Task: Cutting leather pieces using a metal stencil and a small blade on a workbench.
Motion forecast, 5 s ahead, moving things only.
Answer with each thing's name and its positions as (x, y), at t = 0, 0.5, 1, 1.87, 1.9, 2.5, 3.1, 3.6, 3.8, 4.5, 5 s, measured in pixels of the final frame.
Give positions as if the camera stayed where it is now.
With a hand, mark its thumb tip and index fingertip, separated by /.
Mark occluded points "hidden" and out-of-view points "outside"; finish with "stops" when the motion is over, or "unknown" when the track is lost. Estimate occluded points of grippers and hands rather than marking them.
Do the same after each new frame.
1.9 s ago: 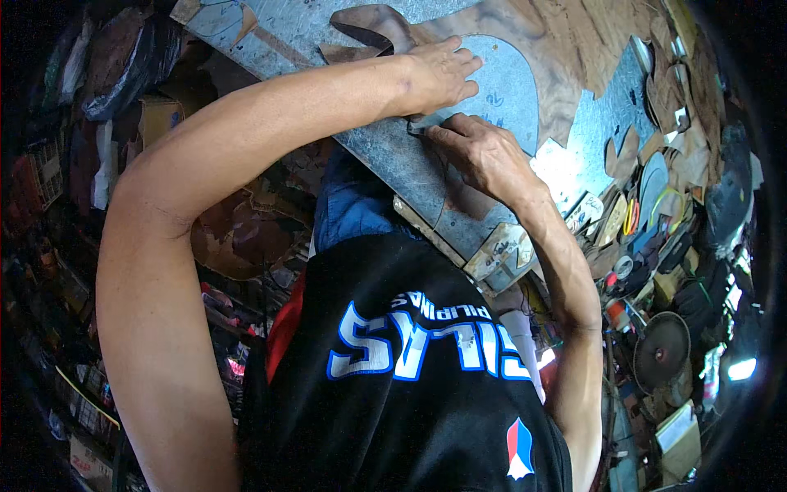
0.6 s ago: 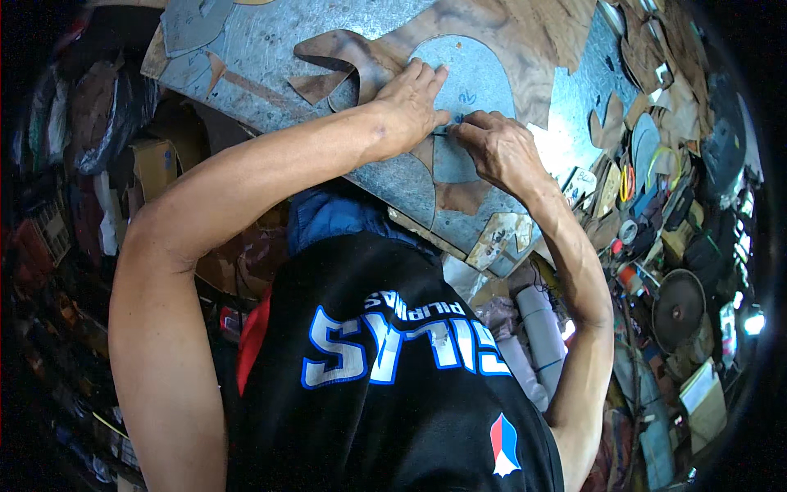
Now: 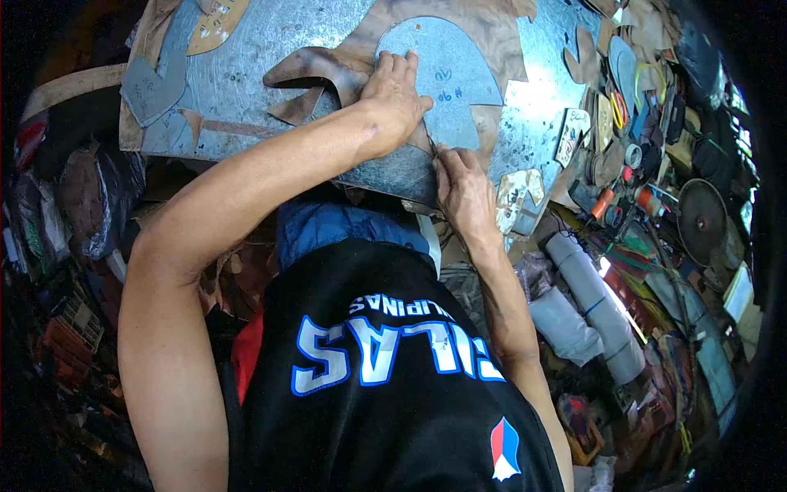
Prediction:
small cutting knife: (435, 151) (435, 165) (441, 171) (469, 155) (470, 154) (486, 145) (499, 136) (473, 126) (472, 125) (476, 155) (475, 172)
left hand: (392, 116)/(417, 99) (423, 134)/(410, 92) (427, 141)/(406, 86) (426, 138)/(408, 85) (426, 139)/(407, 86) (418, 125)/(409, 87) (423, 133)/(435, 102) (426, 131)/(446, 109) stops
right hand: (439, 164)/(440, 149) (440, 175)/(442, 161) (448, 181)/(446, 167) (482, 158)/(474, 150) (484, 156)/(475, 149) (500, 142)/(486, 136) (503, 145)/(494, 127) (474, 137)/(475, 118) (475, 135)/(474, 117) (479, 163)/(479, 147) (474, 172)/(478, 157)

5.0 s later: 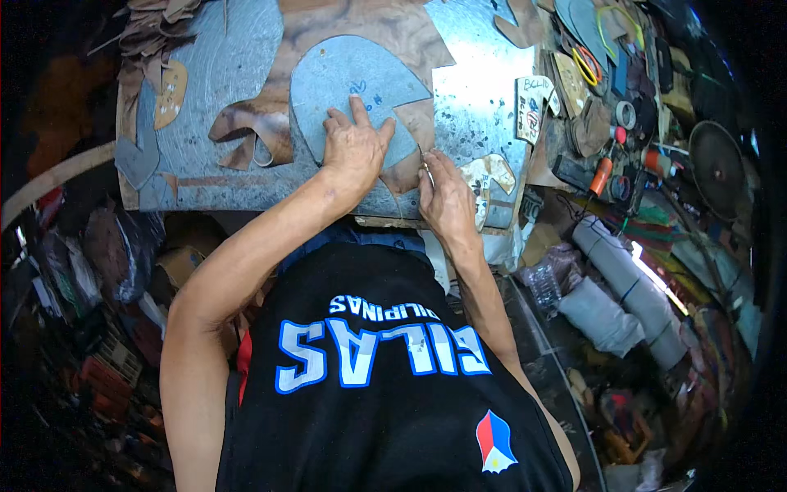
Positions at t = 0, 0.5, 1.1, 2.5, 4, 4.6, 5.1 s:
blue-gray metal stencil: (353, 89) (353, 89) (353, 89) (353, 89) (353, 89) (359, 89) (436, 143)
small cutting knife: (428, 172) (413, 176) (422, 103) (456, 94) (394, 168) (386, 146) (453, 208)
curled brown leather scrap: (258, 121) (258, 121) (258, 121) (258, 121) (258, 121) (268, 120) (256, 100)
left hand: (369, 141)/(384, 119) (373, 145)/(385, 115) (373, 139)/(398, 118) (366, 140)/(394, 117) (303, 145)/(301, 112) (273, 122)/(261, 87) (262, 93)/(248, 102)
right hand: (426, 173)/(429, 156) (409, 172)/(420, 160) (440, 111)/(430, 100) (467, 95)/(456, 90) (387, 170)/(419, 138) (381, 154)/(403, 119) (431, 209)/(460, 179)

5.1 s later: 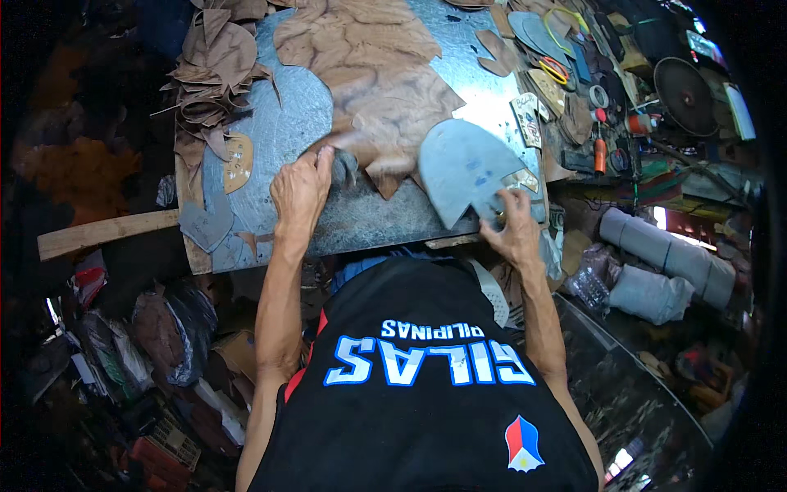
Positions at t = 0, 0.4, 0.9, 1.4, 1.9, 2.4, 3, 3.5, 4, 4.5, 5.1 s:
blue-gray metal stencil: (470, 170) (487, 160) (485, 171) stops
small cutting knife: (499, 216) (486, 198) (424, 116) (431, 164) (473, 136) (462, 138) (485, 25) (475, 33) (481, 33) outside (495, 94)
rounded brown leather cutout: (387, 133) (399, 135) (392, 157) (357, 242) (411, 110) (411, 90) outside outside outside outside (481, 43)
curled brown leather scrap: (334, 153) (364, 165) stops
left hand: (329, 152)/(313, 164) (385, 175)/(367, 157) (357, 191)/(347, 178) (332, 263)/(335, 243) (401, 71)/(402, 59) (366, 78)/(359, 51) (364, 152)/(342, 129) (361, 157)/(339, 132) (361, 156)/(339, 131) (365, 154)/(342, 129) (362, 146)/(339, 121)
right hand: (482, 223)/(497, 192) (472, 195)/(481, 179) (432, 123)/(416, 106) (423, 174)/(383, 153) (455, 122)/(450, 127) (445, 120)/(448, 121) (471, 9)/(464, 2) (475, 15)/(471, 14) (476, 6)/(476, 16) outside (498, 67)/(500, 71)

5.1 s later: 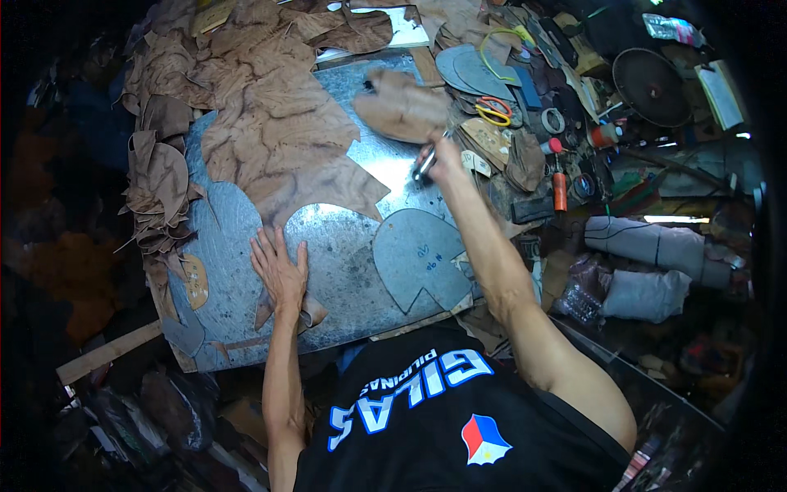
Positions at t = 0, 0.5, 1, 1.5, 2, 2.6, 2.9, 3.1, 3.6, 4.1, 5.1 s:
small cutting knife: (429, 157) (458, 240) (339, 255) (286, 226) (313, 246) (372, 303) (332, 285) (276, 282) (349, 311) (387, 308) (454, 284)
curled brown leather scrap: (304, 307) (304, 307) (304, 307) (304, 307) (304, 307) (273, 288) (278, 287) (273, 284) (280, 285) (290, 332) hidden
left hand: (301, 245)/(275, 226) (273, 233)/(259, 221) (275, 237)/(263, 218) (277, 234)/(274, 211) (279, 229)/(272, 208) (264, 252)/(256, 228) (266, 278)/(253, 257) (270, 278)/(261, 257) (267, 272)/(264, 254) (275, 299)/(279, 283) (273, 192)/(254, 181)
right hand: (428, 126)/(432, 129) (441, 242)/(459, 215) (336, 260)/(335, 244) (291, 230)/(283, 220) (316, 252)/(312, 236) (354, 307)/(354, 295) (329, 295)/(325, 271) (285, 285)/(274, 272) (354, 315)/(346, 304) (386, 315)/(387, 299) (442, 290)/(463, 261)

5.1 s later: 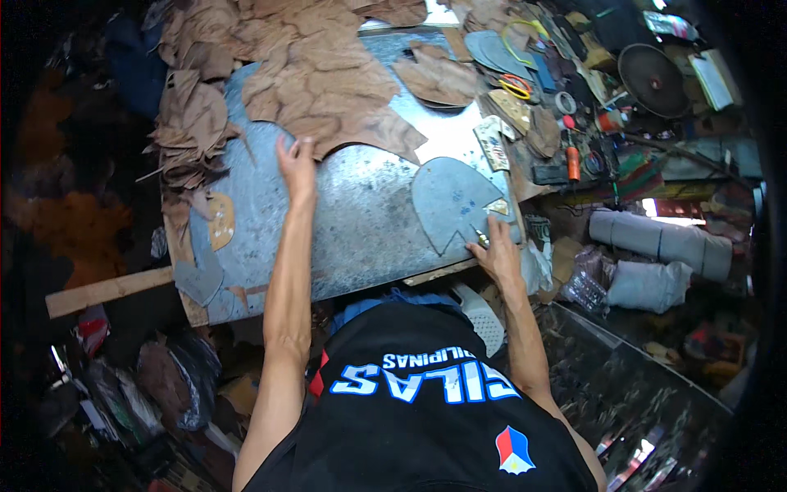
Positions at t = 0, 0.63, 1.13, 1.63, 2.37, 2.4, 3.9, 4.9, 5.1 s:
blue-gray metal stencil: (453, 200) (459, 200) (451, 185) (335, 199) (331, 208) stops
small cutting knife: (482, 239) (495, 234) (514, 232) (421, 224) (400, 192) (399, 192) (400, 183) stops
large brown leather hide: (320, 76) (309, 162) (295, 184) (277, 158) stops
left hand: (312, 138)/(292, 130) (284, 250)/(281, 239) (350, 257)/(322, 233) (311, 278)/(297, 267) (309, 270)/(299, 254) stops
right hand: (471, 245)/(491, 216) (473, 248)/(499, 217) (501, 226)/(501, 216) (410, 225)/(409, 221) (398, 197)/(386, 184) (397, 197)/(385, 184) (397, 194)/(379, 176) stops

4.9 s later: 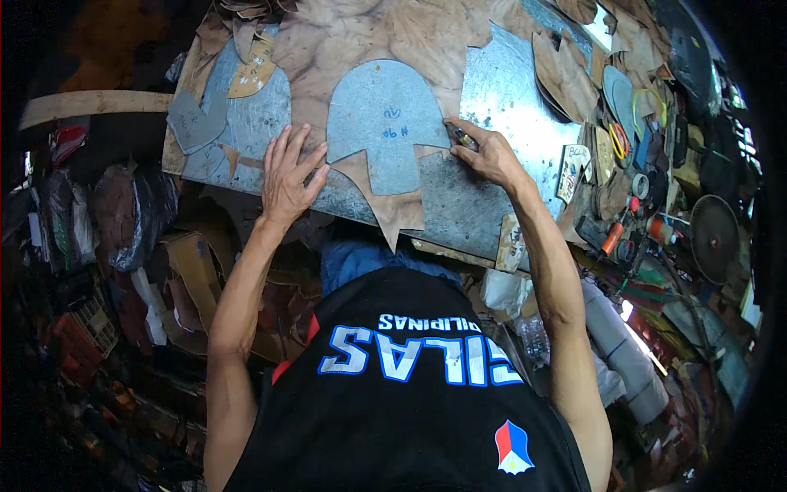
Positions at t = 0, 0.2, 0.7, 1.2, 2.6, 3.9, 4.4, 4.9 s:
blue-gray metal stencil: (387, 119) (389, 118) (387, 117) (385, 118) (354, 161) (359, 119) stops
small cutting knife: (462, 138) (467, 139) (466, 138) (467, 138) (400, 200) (439, 151) (439, 173) (432, 177)
left hand: (324, 168)/(323, 145) (327, 167)/(326, 145) (328, 168)/(326, 147) (328, 168)/(326, 147) (334, 227)/(345, 224) (321, 152)/(301, 120) stops
right hand: (456, 150)/(450, 120) (461, 149)/(453, 119) (459, 150)/(452, 119) (457, 149)/(451, 119) (402, 212)/(392, 176) (428, 147)/(440, 120) (434, 173)/(434, 143) (428, 179)/(426, 146)

